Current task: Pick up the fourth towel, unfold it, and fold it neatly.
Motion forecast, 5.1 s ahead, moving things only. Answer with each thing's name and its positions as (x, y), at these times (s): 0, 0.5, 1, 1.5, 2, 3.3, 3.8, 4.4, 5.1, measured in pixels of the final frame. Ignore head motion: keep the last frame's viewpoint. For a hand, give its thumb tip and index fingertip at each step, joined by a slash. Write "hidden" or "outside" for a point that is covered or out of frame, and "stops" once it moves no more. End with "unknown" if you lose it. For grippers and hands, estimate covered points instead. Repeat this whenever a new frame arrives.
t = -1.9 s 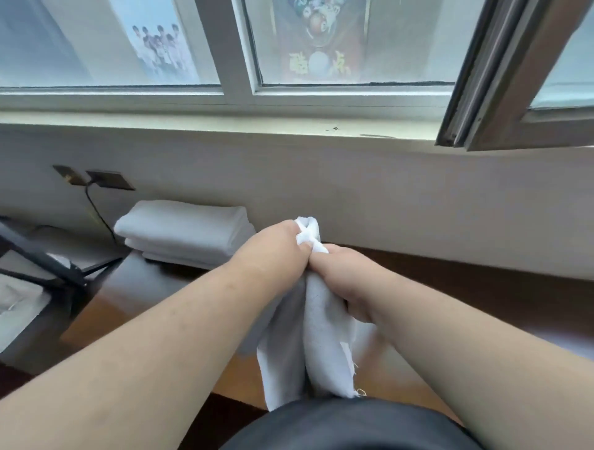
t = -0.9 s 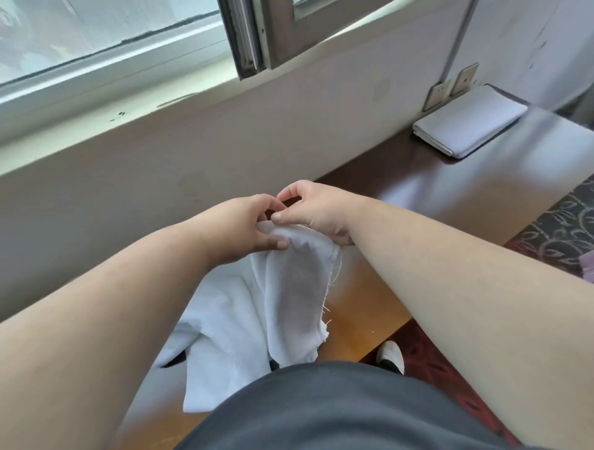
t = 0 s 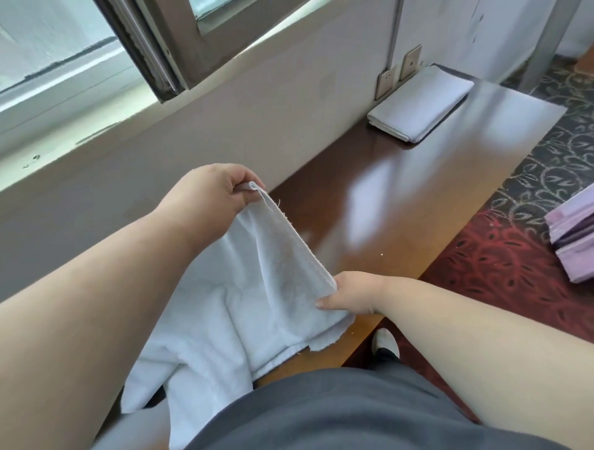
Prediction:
white towel: (237, 311) (305, 260) (337, 247) (300, 240) (291, 255) (302, 272) (292, 283) (277, 298) (274, 297)
left hand: (256, 190)/(263, 191) (307, 139)/(313, 135) (341, 167)/(340, 149) (372, 258)/(363, 249) (352, 260)/(353, 253) (292, 382)/(292, 355) (231, 423)/(205, 421) (229, 410)/(232, 408) (234, 390)/(239, 380)
right hand: (314, 303)/(318, 301) (396, 226)/(390, 218) (402, 192)/(402, 188) (409, 186)/(415, 192) (427, 188)/(420, 186) (339, 320)/(327, 310) (278, 388)/(272, 369) (256, 398)/(241, 378) (240, 374)/(243, 378)

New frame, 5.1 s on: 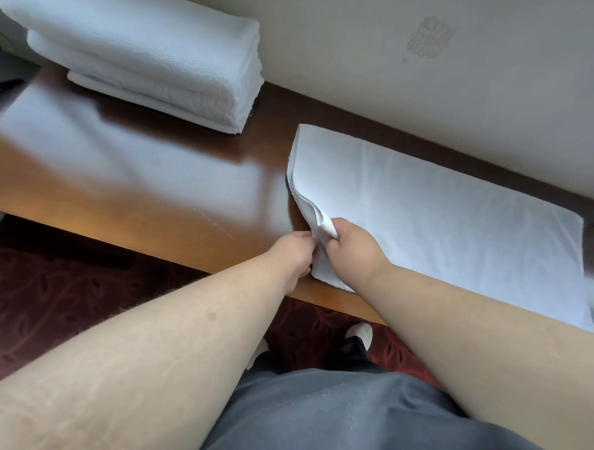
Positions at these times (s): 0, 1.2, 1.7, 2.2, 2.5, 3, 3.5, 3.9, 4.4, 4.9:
white towel: (434, 227) (438, 233) (444, 241) (436, 241) (428, 238) (437, 240) (459, 244) (521, 220) (516, 271) (526, 275)
left hand: (313, 238)/(323, 237) (277, 240)/(276, 240) (272, 235)/(283, 220) (286, 260)/(300, 265) (330, 279)/(336, 265) (374, 282)/(356, 277) (471, 313)/(459, 299) (579, 272)/(566, 266) (564, 217)/(552, 219) outside/(590, 214)
right hand: (336, 236)/(330, 240) (288, 238)/(284, 254) (306, 257)/(292, 243) (455, 325)/(435, 308) (487, 332)/(473, 310) (550, 309)/(547, 294) (568, 316)/(577, 327) (588, 324)/(569, 343) (588, 326)/(590, 325) (572, 327)/(592, 337)

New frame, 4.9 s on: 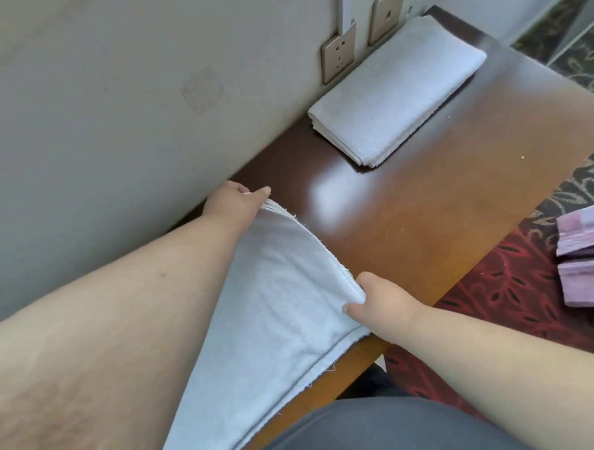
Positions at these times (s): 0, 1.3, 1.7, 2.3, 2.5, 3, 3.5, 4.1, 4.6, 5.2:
white towel: (232, 362) outside outside (93, 424) (101, 448) (122, 412) (125, 404) (114, 416) (109, 430) (119, 435)
left hand: (265, 184)/(252, 199) outside outside outside outside/(50, 421) (80, 433)/(98, 376) (118, 420)/(132, 375) outside outside outside
right hand: (344, 303)/(361, 298) outside outside outside (90, 387)/(72, 373) (133, 380)/(133, 332) (174, 427)/(196, 377) (220, 444)/(190, 393) outside/(206, 416) outside/(223, 441)

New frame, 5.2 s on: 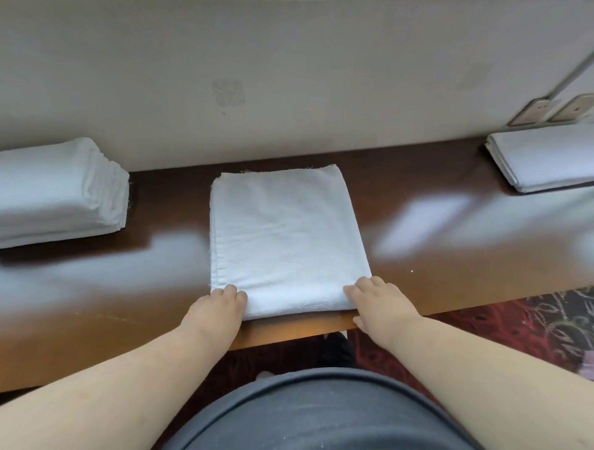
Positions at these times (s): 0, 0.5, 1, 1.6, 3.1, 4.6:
white towel: (286, 241) (285, 242) (286, 244) (285, 214) (281, 216) (285, 207)
left hand: (229, 317)/(233, 297) (225, 308)/(240, 290) (206, 273)/(207, 247) (207, 191)/(203, 176) (229, 244)/(229, 219) (208, 212)/(211, 212)
right hand: (355, 315)/(348, 291) (364, 297)/(356, 282) (382, 261)/(382, 233) (345, 174)/(350, 157) (335, 228)/(344, 201) (343, 187)/(340, 170)

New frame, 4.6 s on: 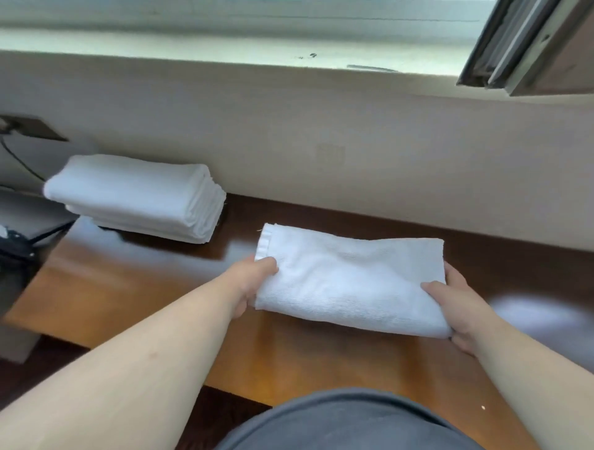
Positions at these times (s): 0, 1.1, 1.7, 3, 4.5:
white towel: (351, 283) (217, 191) (202, 188) (213, 201) (200, 188)
left hand: (276, 265)/(279, 263) (21, 140)/(39, 141) (70, 143)/(76, 142) (102, 160)/(112, 140) (124, 224)/(147, 213)
right hand: (421, 282)/(425, 260) (166, 173)/(168, 148) (184, 166)/(182, 156) (157, 167)/(167, 147) (153, 195)/(147, 155)

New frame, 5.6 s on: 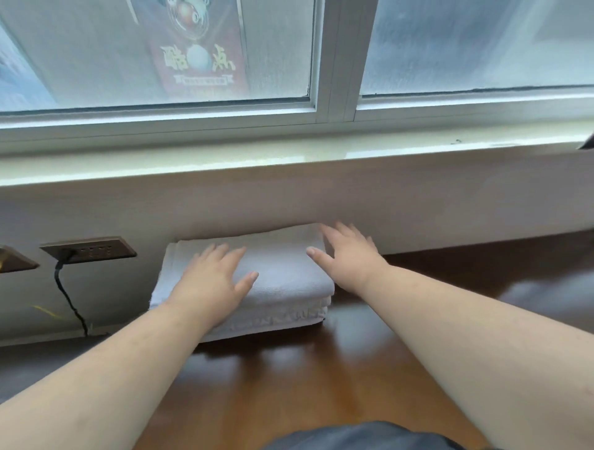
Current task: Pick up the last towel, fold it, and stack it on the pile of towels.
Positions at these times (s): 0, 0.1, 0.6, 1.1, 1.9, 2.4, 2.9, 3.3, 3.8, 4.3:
left hand: (252, 270)/(241, 244) (278, 259)/(270, 228) outside outside outside outside outside outside outside outside
right hand: (310, 247)/(321, 223) (342, 234)/(353, 211) outside outside outside outside outside outside outside outside

